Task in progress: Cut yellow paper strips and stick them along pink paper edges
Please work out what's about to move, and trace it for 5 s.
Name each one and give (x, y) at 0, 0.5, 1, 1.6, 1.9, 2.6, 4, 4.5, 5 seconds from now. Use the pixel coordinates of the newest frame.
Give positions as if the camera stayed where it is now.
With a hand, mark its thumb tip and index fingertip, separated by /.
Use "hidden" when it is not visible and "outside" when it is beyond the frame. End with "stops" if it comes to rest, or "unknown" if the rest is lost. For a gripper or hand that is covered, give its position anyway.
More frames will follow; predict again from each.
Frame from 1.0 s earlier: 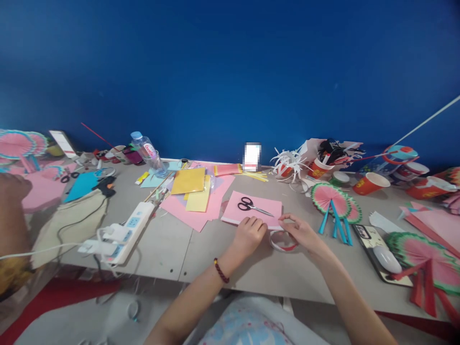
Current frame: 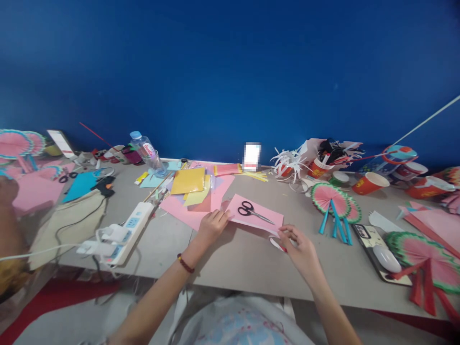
pink paper sheet with taped edge: (254, 216) (253, 217) (250, 217) (243, 215) (243, 218) (246, 216) (257, 206) (259, 209) (259, 212)
black-handled scissors: (253, 213) (253, 213) (253, 213) (253, 213) (247, 216) (253, 211) (287, 245) (282, 243) (278, 240)
white tape roll: (280, 242) (276, 250) (271, 253) (248, 254) (246, 253) (244, 247) (248, 226) stops
left hand: (227, 218)/(230, 216) (226, 216)/(228, 220) (221, 212)/(228, 212) (249, 240)/(250, 241) (246, 239)/(245, 240) (244, 237)/(240, 216) (253, 228)/(249, 215) (253, 230)/(250, 215) (252, 229)/(249, 211)
right hand: (279, 231)/(280, 232) (277, 235)/(277, 235) (272, 236)/(271, 237) (249, 247)/(251, 249) (257, 217)/(248, 216) (259, 205)/(251, 203) (283, 250)/(290, 248) (279, 247)/(284, 246) (280, 247)/(287, 247)

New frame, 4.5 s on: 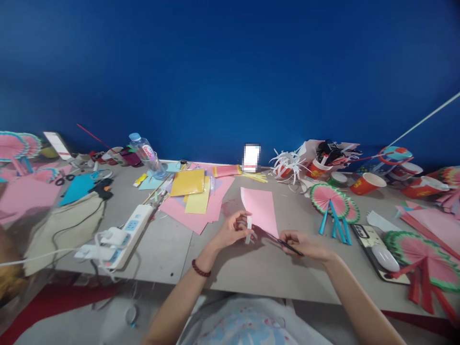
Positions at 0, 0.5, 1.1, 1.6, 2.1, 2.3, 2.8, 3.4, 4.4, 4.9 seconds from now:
pink paper sheet with taped edge: (259, 210) (260, 213) (261, 213) (260, 213) (255, 204) (251, 196) (260, 198) (236, 208) (229, 190) (220, 194)
black-handled scissors: (284, 244) (280, 241) (279, 240) (278, 235) (288, 240) (290, 235) (281, 226) (277, 232) (272, 203) (273, 230)
white tape roll: (249, 229) (248, 228) (249, 229) (247, 229) (245, 223) (249, 223) (260, 225) hidden (252, 213) (248, 214)
left hand: (254, 232)/(251, 216) (253, 231)/(249, 212) (253, 231)/(250, 216) (251, 231)/(250, 216) (246, 220)/(246, 211) (251, 222)/(249, 209) (271, 246)/(264, 218) (261, 237)/(262, 222) (253, 217)/(252, 208) (245, 211)/(242, 201)
right hand: (279, 248)/(285, 247) (281, 248)/(287, 248) (280, 245)/(284, 247) (279, 243)/(283, 242) (286, 243)/(290, 243) (290, 245)/(281, 238) (275, 235)/(277, 233) (273, 238)/(279, 237) (270, 209)/(267, 211) (274, 234)/(267, 246)

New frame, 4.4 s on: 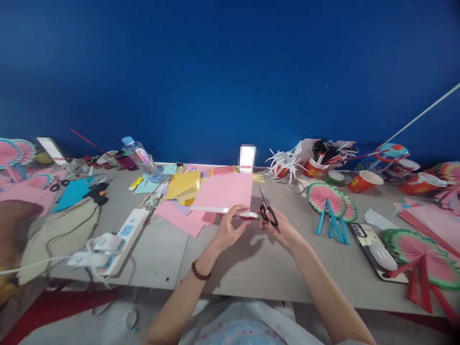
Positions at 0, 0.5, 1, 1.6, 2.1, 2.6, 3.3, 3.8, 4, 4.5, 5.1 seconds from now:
pink paper sheet with taped edge: (224, 193) (215, 197) (214, 196) (215, 195) (216, 197) (213, 199) stops
black-handled scissors: (265, 206) (267, 234) (264, 242) (263, 239) (255, 236) (252, 233) stops
left hand: (249, 220)/(248, 210) (241, 213)/(238, 203) (241, 214)/(237, 202) (242, 215)/(237, 202) (240, 212)/(239, 211) (241, 214)/(239, 215) stops
right hand: (265, 211)/(263, 213) (270, 236)/(263, 249) (269, 243)/(263, 256) (269, 241)/(262, 255) (258, 239)/(251, 248) (254, 236)/(247, 244) stops

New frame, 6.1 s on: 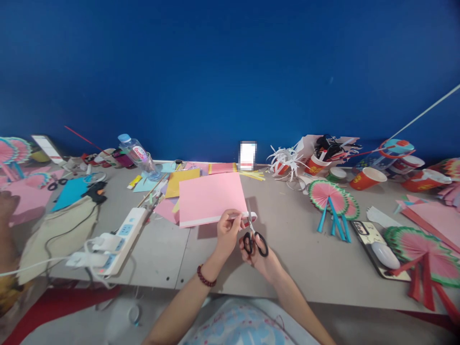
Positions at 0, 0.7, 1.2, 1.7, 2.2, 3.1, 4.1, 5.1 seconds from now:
black-handled scissors: (252, 231) (252, 231) (252, 232) (252, 232) (251, 231) (250, 230) (251, 229) (266, 219)
right hand: (255, 235)/(247, 244) (256, 235)/(248, 243) (256, 236)/(248, 244) (256, 236)/(247, 243) (255, 236)/(247, 244) (255, 235)/(246, 244) (254, 234)/(245, 242) (265, 225)/(264, 228)

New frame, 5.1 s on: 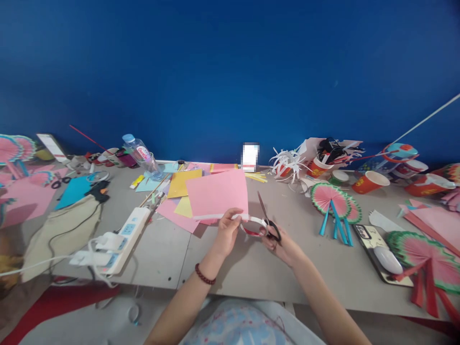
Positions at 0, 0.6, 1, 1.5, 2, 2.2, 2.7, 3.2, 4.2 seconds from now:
pink paper sheet with taped edge: (218, 195) (219, 196) (236, 202) (260, 221) (258, 235) (249, 238) (250, 240) (249, 240) (254, 238)
black-handled scissors: (268, 221) (274, 200) (283, 198) (286, 196) stops
white tape roll: (254, 226) (270, 200) (286, 194) stops
left hand: (241, 217)/(241, 213) (243, 216)/(244, 214) (253, 226)/(255, 220) (252, 244)/(264, 242) (238, 239)/(248, 227) (229, 227)/(236, 218) (246, 237)/(245, 219) (244, 241)/(240, 222) (230, 253)/(231, 234)
right hand: (267, 227)/(266, 230) (273, 208)/(282, 208) (283, 202)/(288, 202) (287, 198)/(292, 198) (249, 222)/(245, 214) (248, 225)/(248, 213) (253, 224)/(245, 213) (259, 218)/(254, 206) (257, 204)/(258, 206)

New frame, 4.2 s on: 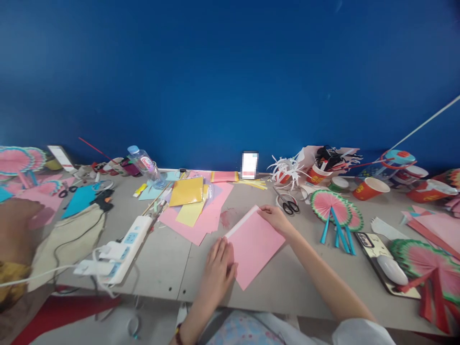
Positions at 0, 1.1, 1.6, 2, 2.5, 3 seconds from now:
pink paper sheet with taped edge: (254, 246) (247, 248) (246, 250) (241, 252) (236, 252) (246, 211)
left hand: (231, 262)/(232, 243) (254, 221)/(254, 224) (255, 220)/(248, 228) (253, 222)/(241, 230) (255, 227)/(239, 232) (267, 244)/(269, 251)
right hand: (257, 211)/(258, 214) (263, 219)/(260, 221) (257, 218)/(257, 222) (257, 221)/(255, 225) (258, 222)/(252, 219) (270, 213)/(267, 210)

